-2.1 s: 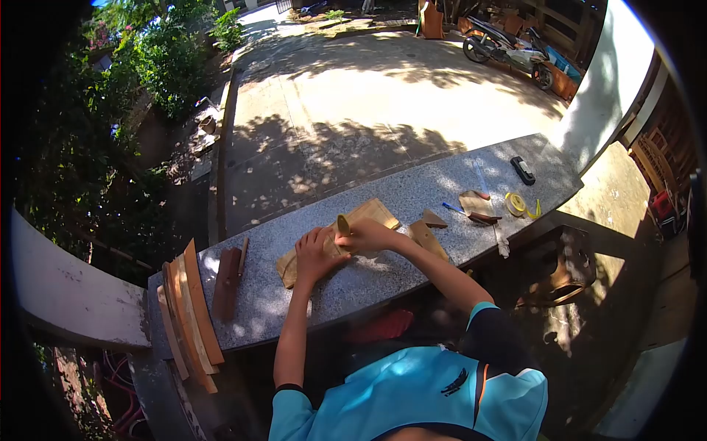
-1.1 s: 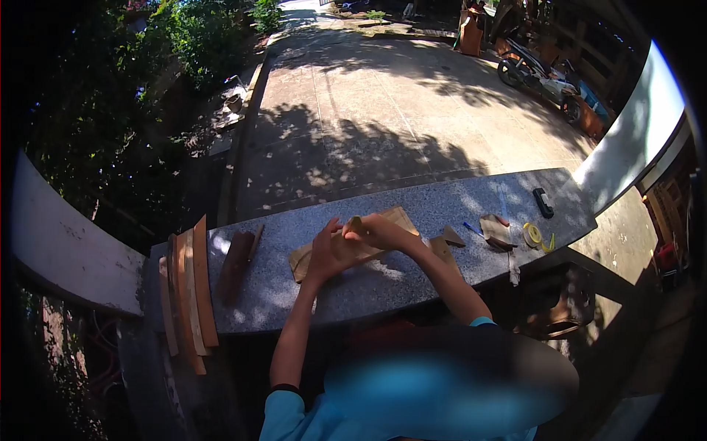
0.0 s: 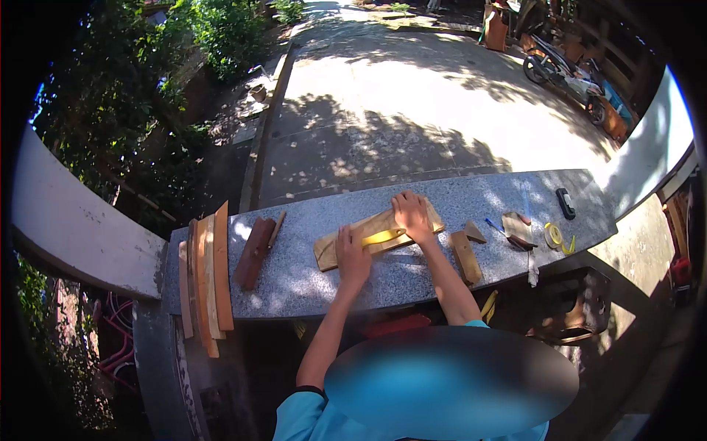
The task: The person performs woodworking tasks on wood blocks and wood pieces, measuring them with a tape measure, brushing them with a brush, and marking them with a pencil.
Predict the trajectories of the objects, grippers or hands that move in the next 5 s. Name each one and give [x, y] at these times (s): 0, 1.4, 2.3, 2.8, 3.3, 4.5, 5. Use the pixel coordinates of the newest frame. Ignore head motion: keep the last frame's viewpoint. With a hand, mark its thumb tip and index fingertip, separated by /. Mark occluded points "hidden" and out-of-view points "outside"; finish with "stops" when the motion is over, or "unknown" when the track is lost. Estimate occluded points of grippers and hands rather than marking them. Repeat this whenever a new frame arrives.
yellow-handled paintbrush: [373, 239] [292, 242] [415, 196] [356, 224] [425, 198] [352, 214] [402, 240]
left hand: [362, 245]/[360, 231] [299, 243]/[298, 234] [363, 247]/[354, 229] [328, 229]/[333, 230] [325, 227]/[332, 231] [300, 228]/[314, 229] [341, 260]/[329, 232]
right hand: [395, 202]/[398, 199] [424, 189]/[416, 192] [402, 201]/[408, 197] [346, 235]/[344, 227] [423, 197]/[424, 190] [349, 220]/[342, 213] [394, 250]/[390, 241]

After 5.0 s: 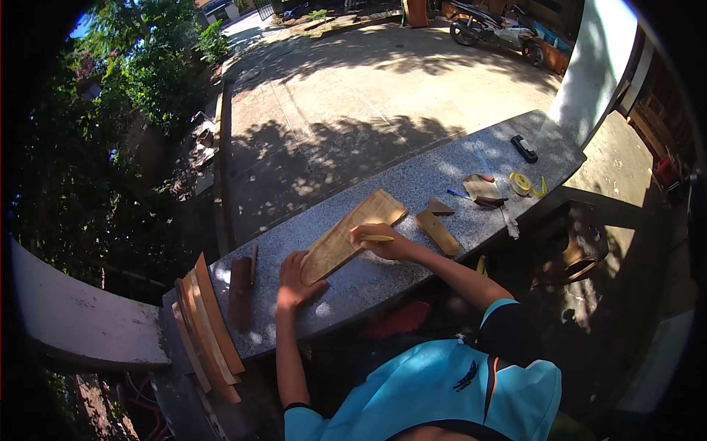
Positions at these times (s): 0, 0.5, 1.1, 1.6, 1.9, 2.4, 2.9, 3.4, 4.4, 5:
yellow-handled paintbrush: [368, 237] [380, 247] [356, 212] [397, 206] [372, 140] [392, 118] [390, 129] [377, 134] [397, 180] [384, 172]
wide light wooden plank: [351, 236] [347, 240] [305, 238] [331, 198] [346, 194] [355, 190] [354, 191] [350, 197] [322, 234] [328, 236]
left hand: [319, 275]/[300, 252] [317, 284]/[293, 261] [262, 264]/[254, 234] [290, 173]/[295, 157] [315, 158]/[315, 137] [331, 155]/[324, 122] [326, 157]/[321, 127] [309, 158]/[307, 137] [283, 238]/[281, 232] [303, 265]/[304, 245]
right hand: [364, 249]/[358, 242] [374, 254]/[363, 252] [343, 225]/[341, 222] [374, 212]/[370, 211] [357, 140]/[349, 137] [369, 123]/[358, 122] [370, 131]/[361, 129] [350, 146]/[340, 143] [385, 189]/[386, 184] [370, 188]/[370, 183]

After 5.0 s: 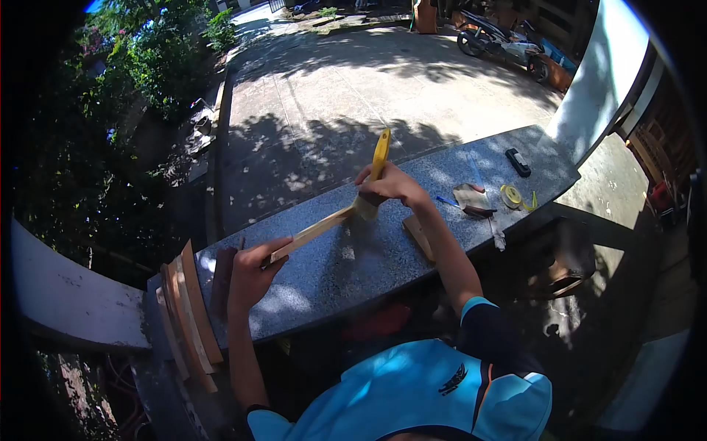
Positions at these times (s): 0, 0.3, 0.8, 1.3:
yellow-handled paintbrush: [374, 174] [386, 165] [375, 189] [368, 204]
wide light wooden plank: [313, 233] [328, 239] stops
left hand: [286, 259]/[289, 240] [297, 283]/[298, 269] [300, 295]/[292, 267] [302, 295]/[296, 260]
right hand: [359, 189]/[359, 184] [371, 172]/[372, 167] [367, 198]/[367, 192] [377, 206]/[368, 194]

